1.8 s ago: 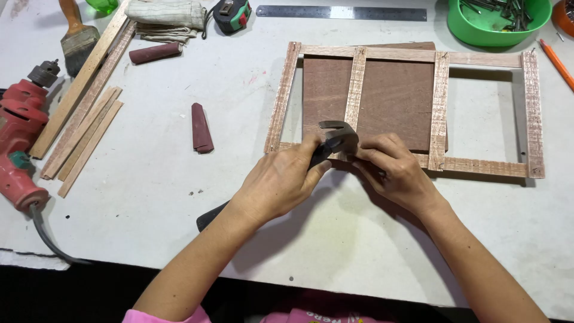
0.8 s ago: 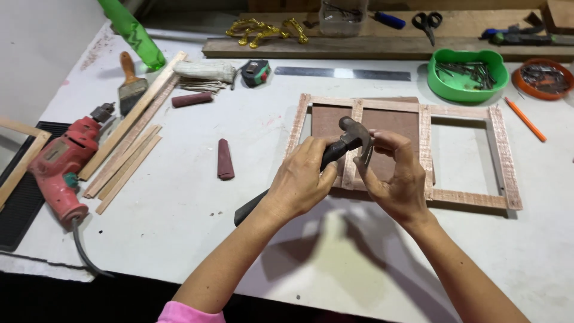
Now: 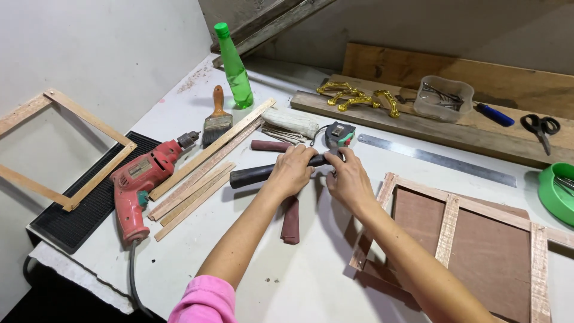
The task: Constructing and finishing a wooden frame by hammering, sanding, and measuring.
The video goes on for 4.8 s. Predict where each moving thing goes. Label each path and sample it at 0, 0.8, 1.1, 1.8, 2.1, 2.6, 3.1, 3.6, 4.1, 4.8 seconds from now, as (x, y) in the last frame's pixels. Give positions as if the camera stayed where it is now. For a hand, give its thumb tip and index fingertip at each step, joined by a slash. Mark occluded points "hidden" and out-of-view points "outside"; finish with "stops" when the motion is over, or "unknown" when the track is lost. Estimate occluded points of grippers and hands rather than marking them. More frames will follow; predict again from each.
claw hammer with black handle: (285, 169) (283, 155) stops
wooden frame with four crossbars: (489, 260) (489, 260) (489, 260) (484, 247) (487, 245) (475, 223) (346, 181) (244, 162) (144, 155) (52, 133)
left hand: (313, 170)/(315, 155) (346, 177)/(352, 159) (416, 223)/(417, 209) (442, 251)/(430, 239) (442, 250)/(432, 233) (419, 244)/(408, 223) (302, 218)/(286, 202) (210, 202)/(192, 192) (122, 202)/(95, 197) (46, 174)/(20, 178)
right hand: (331, 176)/(327, 154) (359, 191)/(362, 172) (451, 233)/(460, 217) (516, 274)/(538, 253) (526, 276)/(555, 251) (508, 255)/(540, 232) (375, 205)/(396, 175) (277, 178)/(277, 147) (184, 160)/(171, 129) (91, 123)/(70, 97)

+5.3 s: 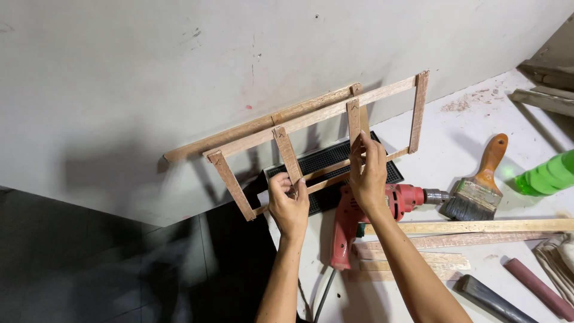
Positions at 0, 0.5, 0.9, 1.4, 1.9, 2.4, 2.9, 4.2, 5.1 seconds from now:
wooden frame with four crossbars: (325, 149) (322, 150) (320, 150) (320, 145) (313, 154) stops
left hand: (301, 179)/(288, 176) (301, 178)/(287, 175) (301, 178)/(288, 173) (303, 179)/(282, 170) (366, 218)/(354, 205) outside outside unknown
right hand: (355, 155)/(363, 133) (351, 157)/(358, 135) (352, 159)/(357, 134) (353, 159)/(359, 136) (403, 226)/(405, 202) outside outside unknown

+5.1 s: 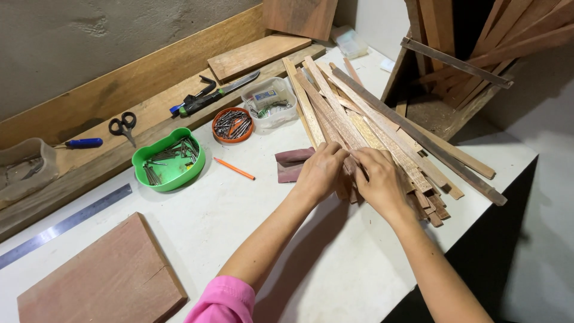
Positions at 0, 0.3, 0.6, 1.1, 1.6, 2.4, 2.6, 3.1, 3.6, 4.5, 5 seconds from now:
thin flat wooden strip: hidden hidden (337, 133) (307, 128) (265, 171) (123, 300) outside outside outside outside outside
left hand: (336, 168)/(346, 152) (335, 162)/(345, 148) (334, 166)/(345, 149) (332, 155)/(342, 134) (274, 181)/(277, 161) (133, 300)/(126, 283) outside outside outside outside outside
right hand: (359, 170)/(357, 152) (358, 169)/(362, 147) (362, 163)/(363, 148) (360, 153)/(353, 141) (294, 179)/(287, 164) (160, 288)/(141, 276) outside outside outside outside outside

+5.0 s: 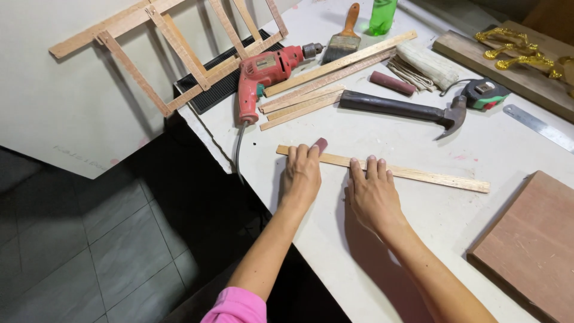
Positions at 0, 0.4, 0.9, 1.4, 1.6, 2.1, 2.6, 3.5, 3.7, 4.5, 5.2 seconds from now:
folded maroon sandpaper: (318, 147) (337, 151) (332, 146) (292, 141) (305, 142) (296, 143) (352, 155) (331, 150) (289, 141) (337, 150) (348, 153)
left hand: (313, 159)/(315, 150) (328, 164)/(332, 154) (325, 160)/(328, 154) (285, 154)/(290, 145) (295, 155)/(301, 146) (288, 158)/(294, 151) (342, 168)/(345, 167) (320, 163)/(325, 162) (279, 153)/(285, 148) (325, 162)/(332, 156) (335, 163)/(339, 162)
right hand: (351, 180)/(357, 157) (363, 187)/(362, 156) (362, 183)/(363, 157) (362, 182)/(359, 156) (364, 183)/(360, 157) (366, 184)/(358, 156) (362, 185)/(362, 157) (370, 177)/(360, 154) (373, 177)/(359, 155) (363, 167)/(351, 156) (363, 168)/(351, 157)

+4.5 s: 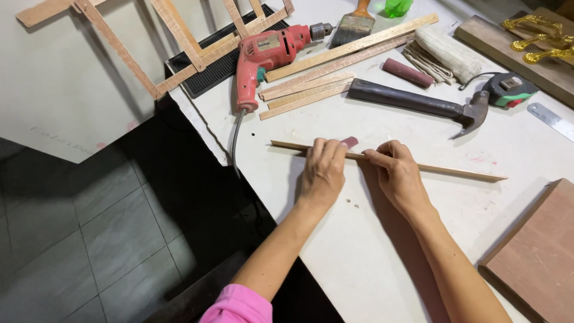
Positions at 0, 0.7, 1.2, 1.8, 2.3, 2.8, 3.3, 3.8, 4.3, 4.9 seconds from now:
folded maroon sandpaper: (349, 144) (361, 147) (325, 133) (309, 133) (362, 144) (310, 130) (302, 132) (358, 144) (319, 134) (402, 144)
thin flat wooden strip: (386, 161) (387, 160) (387, 159) (388, 158) (385, 159) (385, 160) (384, 158) (384, 159) (385, 162) (376, 154)
left hand: (337, 155)/(344, 149) (347, 156)/(351, 155) (312, 144)/(317, 139) (300, 146)/(303, 144) (352, 157)/(355, 156) (299, 144)/(305, 139) (293, 146)/(295, 143) (344, 156)/(349, 155) (308, 143)/(310, 138) (375, 159)/(379, 147)
right hand: (376, 162)/(365, 151) (376, 163)/(364, 151) (377, 161)/(366, 150) (370, 172)/(369, 146) (369, 175)/(369, 148) (369, 173)/(367, 147) (369, 174)/(368, 146) (369, 176)/(369, 147) (369, 175)/(370, 149) (401, 177)/(406, 141)

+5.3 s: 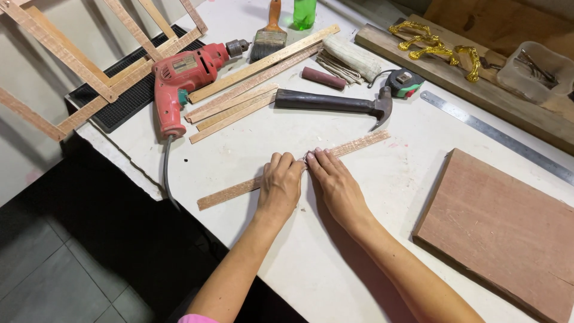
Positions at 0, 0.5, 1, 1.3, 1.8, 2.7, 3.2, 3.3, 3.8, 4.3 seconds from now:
right hand: (325, 176)/(311, 152) (351, 155)/(347, 133) (361, 159)/(343, 133) (362, 157)/(348, 135) (361, 150)/(348, 130) (376, 148)/(365, 126) (339, 174)/(319, 147) (356, 159)/(338, 137) (330, 182)/(308, 152) (381, 150)/(370, 124)

